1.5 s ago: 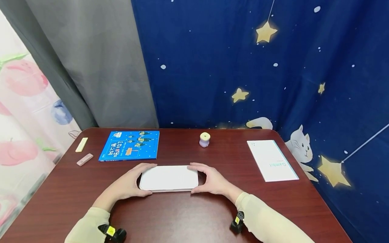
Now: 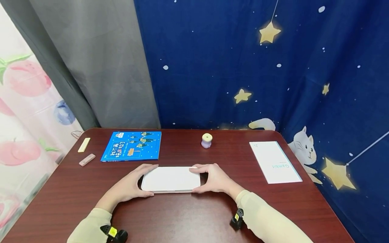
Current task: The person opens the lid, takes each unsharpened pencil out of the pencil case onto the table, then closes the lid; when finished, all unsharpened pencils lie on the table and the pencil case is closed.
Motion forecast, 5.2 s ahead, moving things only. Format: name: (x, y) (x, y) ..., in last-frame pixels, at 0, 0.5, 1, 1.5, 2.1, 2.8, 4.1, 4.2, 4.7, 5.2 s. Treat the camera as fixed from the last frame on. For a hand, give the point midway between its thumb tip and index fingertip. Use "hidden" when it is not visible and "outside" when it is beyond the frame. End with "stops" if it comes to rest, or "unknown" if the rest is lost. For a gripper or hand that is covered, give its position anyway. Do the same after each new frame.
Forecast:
white pencil case: (171, 180) (171, 178) (171, 178) (172, 173) (172, 169) stops
yellow pencil: hidden hidden hidden hidden hidden hidden (171, 173) (171, 174) (171, 173) (179, 163)
left hand: (153, 179) (151, 179) (147, 172) stops
right hand: (187, 181) (188, 176) (188, 168) (190, 158) (192, 154) (196, 152) (182, 173) (181, 173) (182, 174) (193, 161)

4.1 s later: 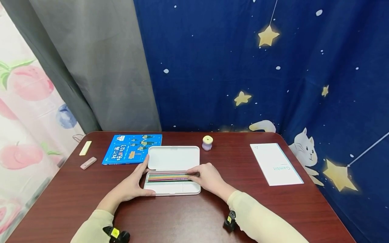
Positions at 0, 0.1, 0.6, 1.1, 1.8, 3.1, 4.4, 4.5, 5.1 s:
yellow pencil: (172, 176) (172, 176) (172, 176) (180, 165) (218, 149) (220, 155) stops
right hand: (182, 176) (182, 176) (183, 176) (194, 164) (227, 150) (228, 155) (218, 146) (213, 148) (192, 165)

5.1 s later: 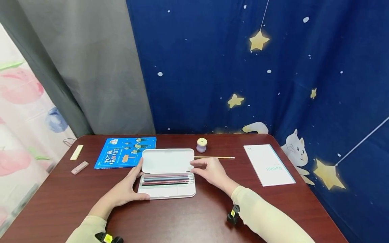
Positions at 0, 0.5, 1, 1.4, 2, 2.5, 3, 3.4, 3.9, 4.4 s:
pink pencil: hidden hidden hidden hidden (166, 178) (167, 179) (168, 176) (181, 166) (199, 160) (215, 158)
right hand: (187, 167) (184, 172) (180, 178) (179, 179) (179, 178) (178, 179) (182, 174) (193, 165) (209, 159) (226, 156)

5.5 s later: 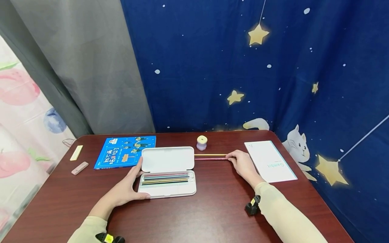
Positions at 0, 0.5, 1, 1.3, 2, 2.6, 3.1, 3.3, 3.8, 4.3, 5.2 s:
dark blue pencil: hidden hidden hidden hidden hidden hidden hidden hidden (166, 178) (167, 177) (191, 162)
right hand: (224, 158) (224, 159) (224, 159) (223, 157) (205, 155) (183, 173) (179, 178) (179, 178) (178, 179) (178, 178) (204, 160)

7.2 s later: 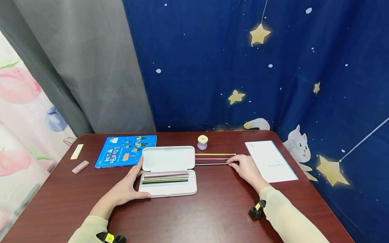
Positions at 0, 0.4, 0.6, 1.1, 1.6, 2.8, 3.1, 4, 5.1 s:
right hand: (225, 164) (225, 163) (225, 163) (219, 155) (198, 161) (179, 178) (178, 178) (177, 179) (178, 176)

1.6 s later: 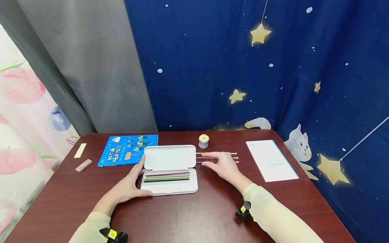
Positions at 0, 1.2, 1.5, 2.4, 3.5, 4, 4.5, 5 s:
dark green pencil: (167, 181) (167, 181) (167, 181) (168, 178) (169, 177) (184, 164) (202, 166) (215, 166)
right hand: (199, 159) (180, 176) (179, 176) (178, 178) (179, 175) (196, 165) (212, 166) (224, 166)

